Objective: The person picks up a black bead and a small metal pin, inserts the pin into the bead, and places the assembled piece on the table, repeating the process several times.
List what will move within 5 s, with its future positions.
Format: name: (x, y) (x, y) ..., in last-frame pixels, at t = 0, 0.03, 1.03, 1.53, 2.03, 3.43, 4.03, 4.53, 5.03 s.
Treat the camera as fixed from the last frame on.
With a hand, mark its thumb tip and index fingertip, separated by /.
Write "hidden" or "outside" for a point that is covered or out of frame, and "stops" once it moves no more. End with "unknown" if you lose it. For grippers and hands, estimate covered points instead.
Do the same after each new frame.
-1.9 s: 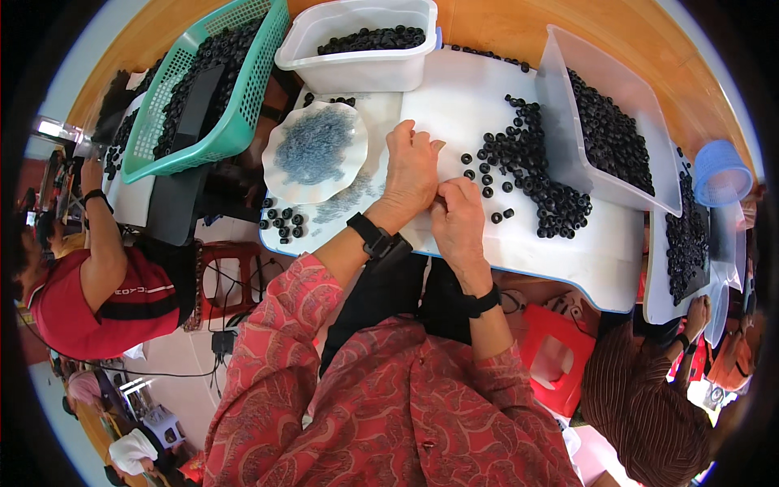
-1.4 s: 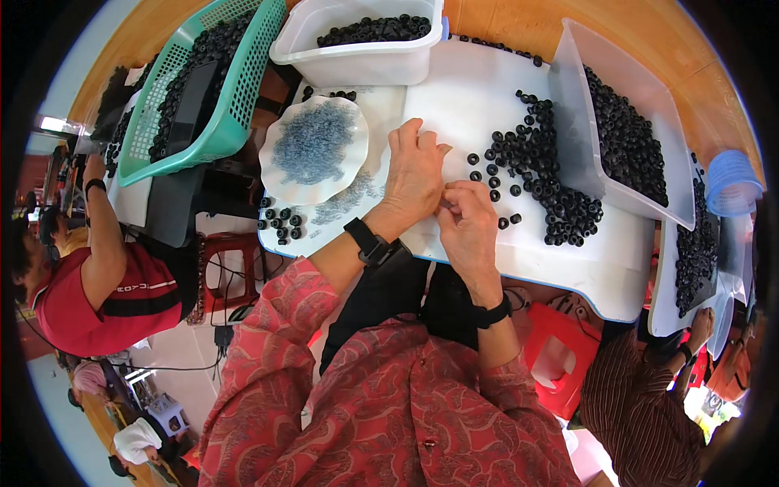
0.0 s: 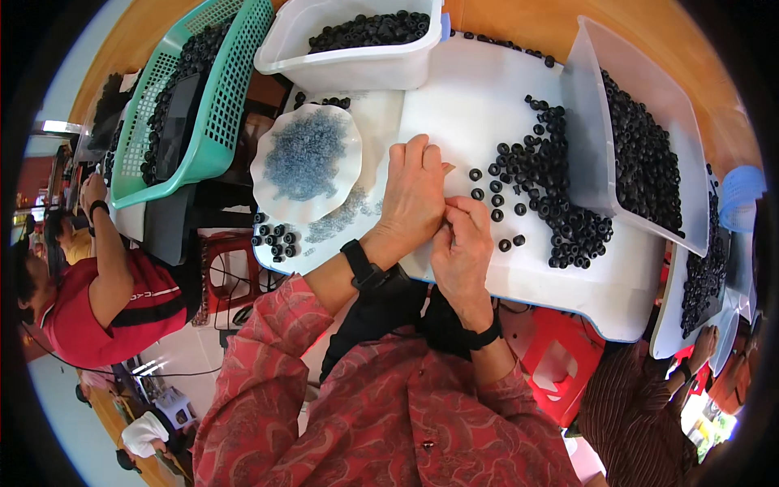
left hand: (442, 176)/(438, 150) (443, 175)/(437, 152) (448, 159)/(435, 143) (416, 148)/(417, 143) (417, 214)/(419, 201) (425, 183)/(421, 180) (441, 184)/(430, 177) (431, 191)/(426, 178) (432, 199)/(425, 182)
right hand: (448, 223)/(441, 208) (449, 224)/(443, 208) (438, 217)/(444, 197) (441, 209)/(449, 189) (443, 215)/(438, 198) (432, 241)/(429, 222) (435, 243)/(439, 214) (432, 248)/(435, 221) (432, 249)/(445, 221)

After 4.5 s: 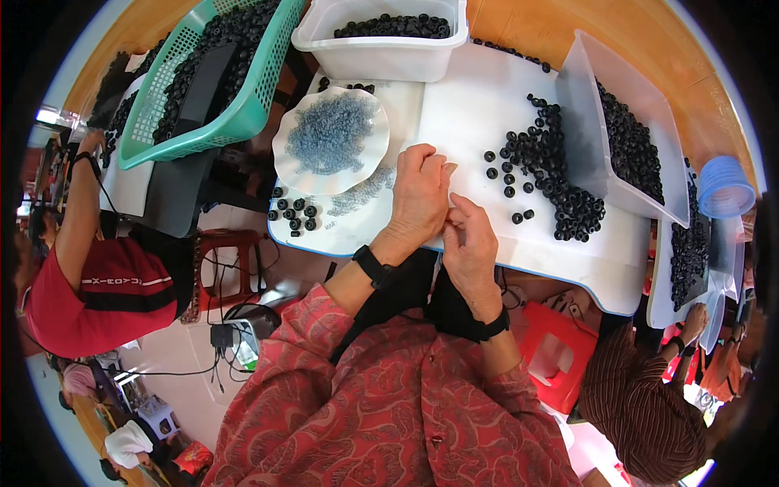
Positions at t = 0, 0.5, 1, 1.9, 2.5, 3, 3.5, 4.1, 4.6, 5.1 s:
black bead: hidden hidden hidden (439, 208) (429, 212) (412, 210) (416, 219) (430, 222) stops
left hand: (448, 172)/(444, 160) (449, 179)/(443, 163) (443, 174)/(440, 161) (429, 213)/(436, 193) (430, 218)/(432, 202) (415, 219)/(415, 201) (406, 224)/(418, 205) (421, 227)/(430, 209) (425, 230)/(431, 212) (426, 232)/(432, 214)
right hand: (448, 225)/(455, 197) (451, 224)/(465, 196) (456, 219)/(466, 188) (452, 217)/(449, 196) (461, 214)/(463, 203) (448, 218)/(445, 206) (446, 218)/(444, 210) (448, 220)/(448, 215) (446, 224)/(444, 218) (439, 229)/(438, 222)

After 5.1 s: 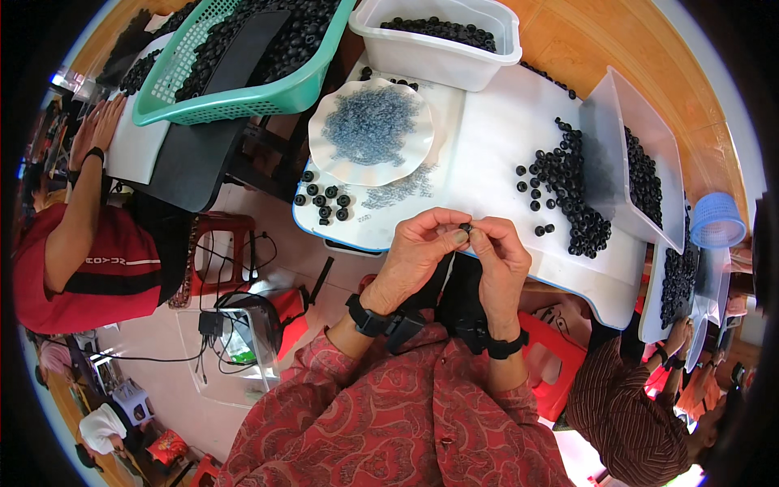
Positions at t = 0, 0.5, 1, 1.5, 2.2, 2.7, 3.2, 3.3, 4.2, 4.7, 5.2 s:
black bead: (465, 228) (461, 227) (459, 228) (461, 232) (459, 228) (466, 234) (467, 237) (467, 237) (465, 241) stops
small black bead cap: hidden hidden (483, 230) (478, 236) (489, 239) (480, 242) (478, 239) (478, 239) (472, 245) hidden hidden
right hand: (474, 233)/(474, 226) (473, 237)/(474, 221) (488, 238)/(483, 219) (481, 243)/(478, 224) (493, 242)/(492, 234) (481, 247)/(486, 238) (478, 244)/(482, 237) (478, 244)/(482, 236) (471, 250)/(476, 243) stops

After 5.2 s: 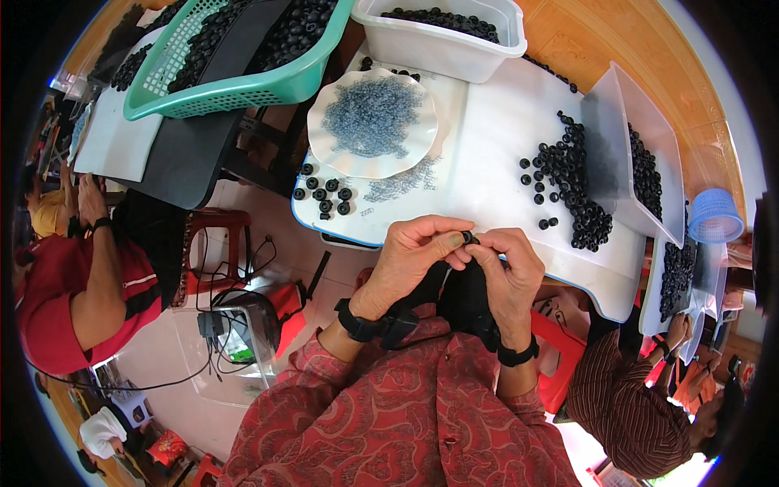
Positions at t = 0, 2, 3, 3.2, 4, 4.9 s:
left hand: (456, 235)/(469, 225) (465, 219)/(476, 211) (473, 238)/(485, 227) (472, 228)/(483, 220) (469, 210)/(476, 201) (480, 227)/(486, 206)
right hand: (474, 245)/(482, 238) (482, 234)/(487, 224) (489, 244)/(493, 239) (483, 236)/(488, 231) (476, 213)/(479, 211) (456, 215)/(462, 184)

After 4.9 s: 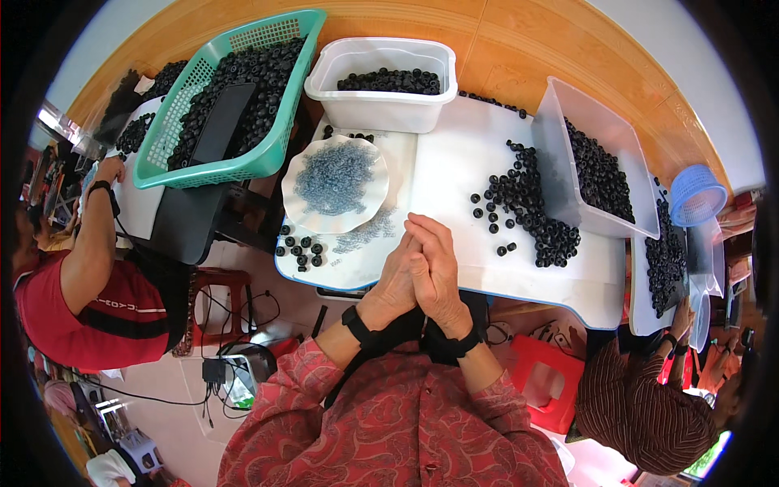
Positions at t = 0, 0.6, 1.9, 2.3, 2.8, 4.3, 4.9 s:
left hand: (439, 262)/(441, 242) (431, 269)/(437, 249) (430, 254)/(435, 225) (423, 246)/(429, 221) (430, 252)/(436, 234) (476, 241)/(477, 220) (467, 235)/(477, 216)
right hand: (407, 254)/(411, 226) (411, 262)/(408, 236) (439, 246)/(440, 241) (438, 245)/(438, 243) (436, 245)/(439, 246) (440, 252)/(441, 249) (432, 256)/(437, 253)

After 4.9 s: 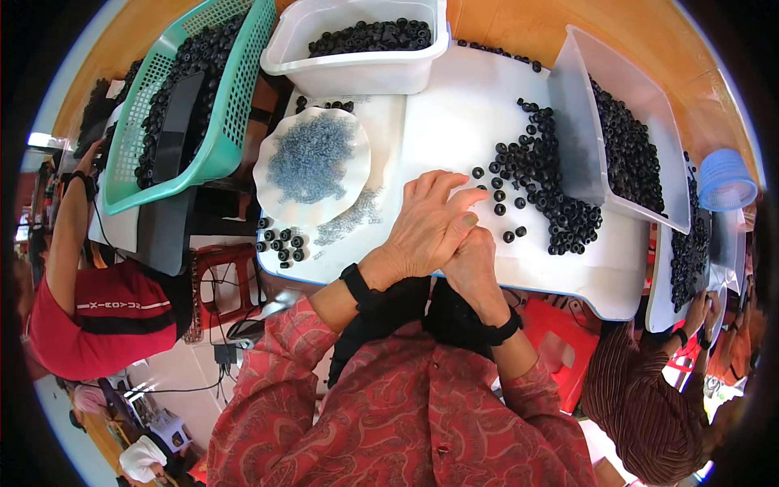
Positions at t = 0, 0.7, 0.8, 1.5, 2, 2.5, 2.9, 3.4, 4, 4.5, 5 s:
left hand: (470, 218)/(483, 194) (428, 243)/(436, 214) (427, 240)/(433, 215) (423, 235)/(430, 211) (425, 236)/(430, 210) (393, 249)/(397, 227) (398, 251)/(403, 230) (405, 254)/(414, 239) (453, 243)/(449, 208) (475, 264)/(476, 225) (464, 259)/(451, 250)
right hand: (431, 237)/(438, 232) (434, 225)/(436, 226) (435, 225)/(437, 227) (439, 221)/(441, 222) (436, 222)/(439, 225) (405, 238)/(408, 239) (411, 244)/(413, 243) (419, 245)/(424, 247) (429, 246)/(428, 244) (424, 261)/(431, 241) (424, 255)/(426, 241)

